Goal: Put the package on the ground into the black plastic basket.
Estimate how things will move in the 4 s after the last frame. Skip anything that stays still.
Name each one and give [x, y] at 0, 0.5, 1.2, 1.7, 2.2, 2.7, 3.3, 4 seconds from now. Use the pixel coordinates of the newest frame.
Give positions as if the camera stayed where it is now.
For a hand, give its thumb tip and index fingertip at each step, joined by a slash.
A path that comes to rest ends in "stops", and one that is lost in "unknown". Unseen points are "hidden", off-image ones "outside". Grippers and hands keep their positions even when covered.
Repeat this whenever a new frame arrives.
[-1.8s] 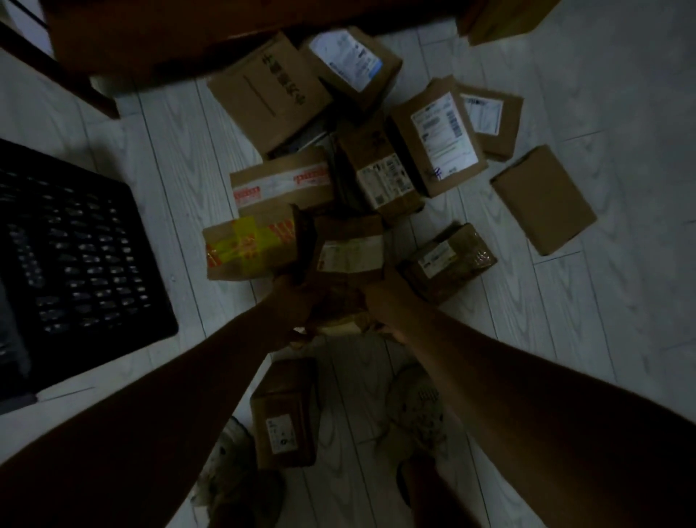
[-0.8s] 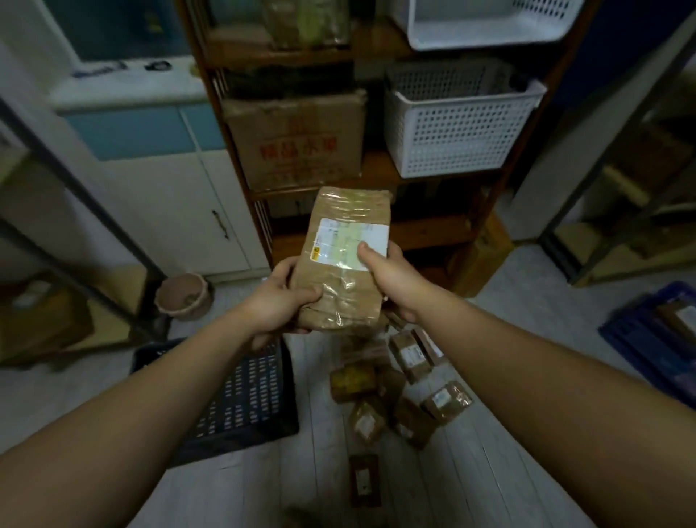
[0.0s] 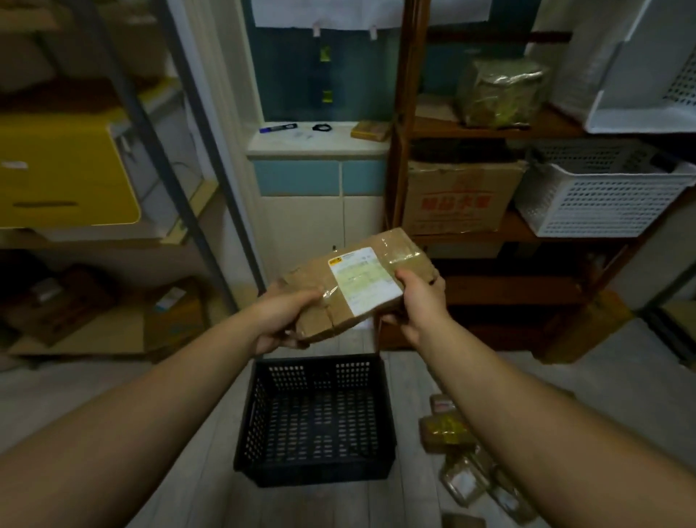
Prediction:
long taped parcel with pale green label: [357, 283] [314, 290] [300, 392] [299, 407] [298, 400] stops
left hand: [323, 290]/[309, 282] [301, 292]/[288, 281] [292, 400]/[273, 380] [294, 418]/[280, 395] [291, 416]/[287, 394] [279, 389]/[271, 366] [334, 363]/[321, 323] [664, 478]/[616, 408]
right hand: [396, 271]/[417, 266] [329, 285]/[338, 288] [312, 397]/[328, 384] [311, 412]/[323, 403] [307, 408]/[317, 393] [310, 365]/[325, 354] [400, 350]/[419, 324] outside

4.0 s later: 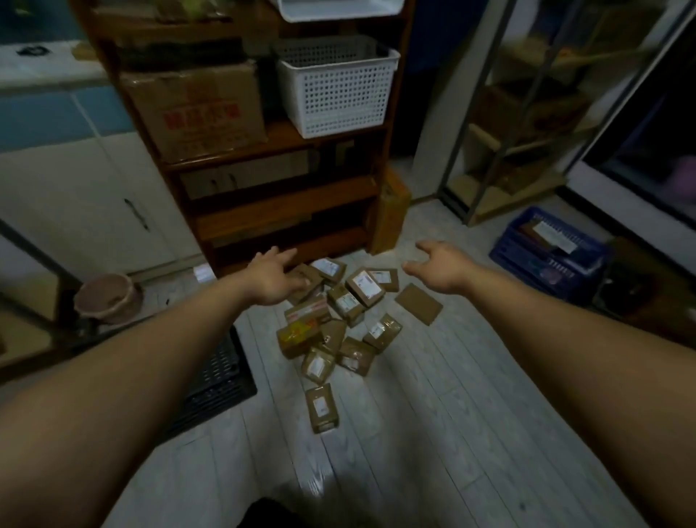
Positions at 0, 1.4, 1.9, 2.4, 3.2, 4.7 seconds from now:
cardboard box with label marked 9: [322, 408] [321, 408] [311, 376] [248, 287] [36, 116] [160, 329]
left hand: [311, 277]/[294, 245] [320, 404]/[299, 400] [308, 385]/[300, 372] [216, 293]/[222, 284] [12, 143]/outside [148, 341]/[142, 327]
right hand: [401, 259]/[418, 238] [322, 401]/[328, 386] [316, 379]/[317, 358] [259, 280]/[263, 260] [85, 123]/[123, 106] [153, 341]/[169, 315]

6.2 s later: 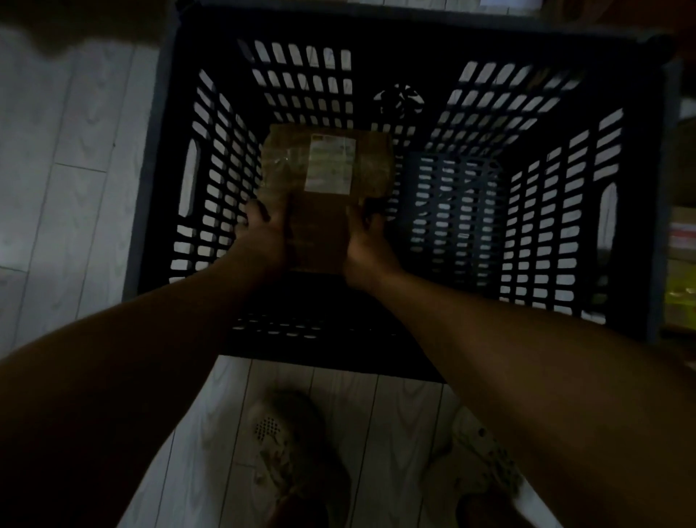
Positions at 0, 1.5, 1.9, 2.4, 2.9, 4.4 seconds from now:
cardboard box with label marked 9: [318, 232] [295, 232] stops

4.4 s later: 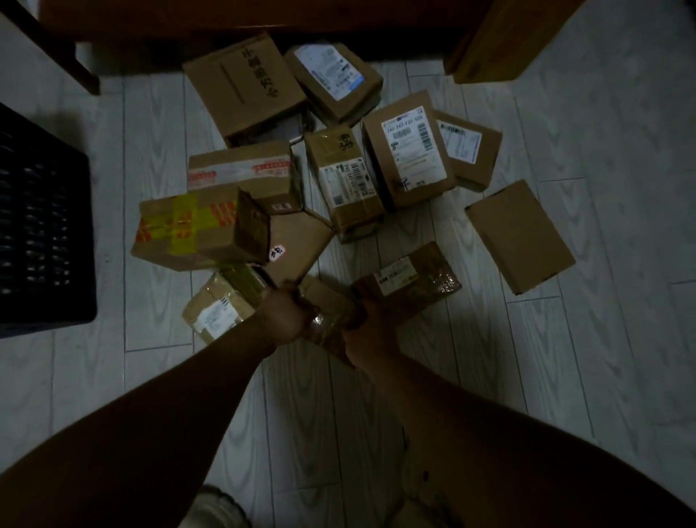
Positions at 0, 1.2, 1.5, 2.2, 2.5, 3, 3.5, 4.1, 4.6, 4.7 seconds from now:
small square taped cardboard box: [326, 314] hidden hidden hidden hidden hidden outside outside outside outside

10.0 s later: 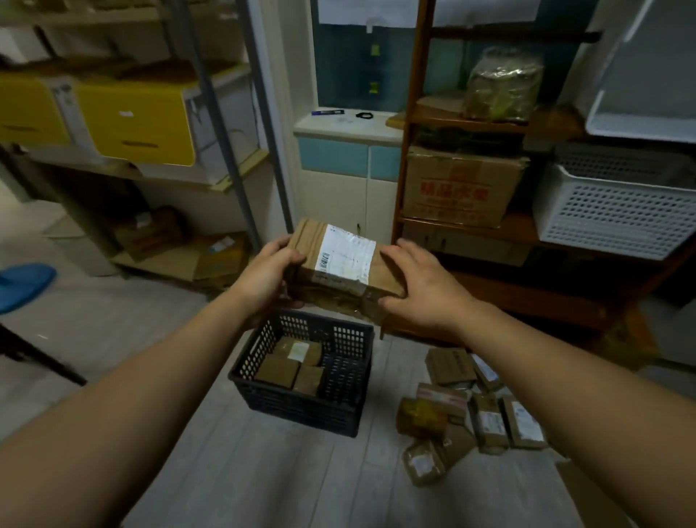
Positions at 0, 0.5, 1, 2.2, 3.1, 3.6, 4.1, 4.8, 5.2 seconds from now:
oblong taped box with white barcode label: [345, 268] [310, 241] [302, 248] [336, 349] [338, 350] [338, 350] [338, 350] hidden hidden
left hand: [300, 254]/[299, 235] [292, 240]/[285, 221] [290, 249]/[294, 233] [304, 361]/[306, 344] [289, 313]/[290, 294] [283, 267]/[290, 236] [403, 273]/[413, 223] [657, 378]/[645, 331] outside
right hand: [378, 300]/[378, 242] [323, 260]/[320, 224] [309, 265]/[309, 242] [337, 358]/[337, 342] [328, 325]/[336, 320] [356, 286]/[373, 271] [523, 328]/[552, 294] outside outside

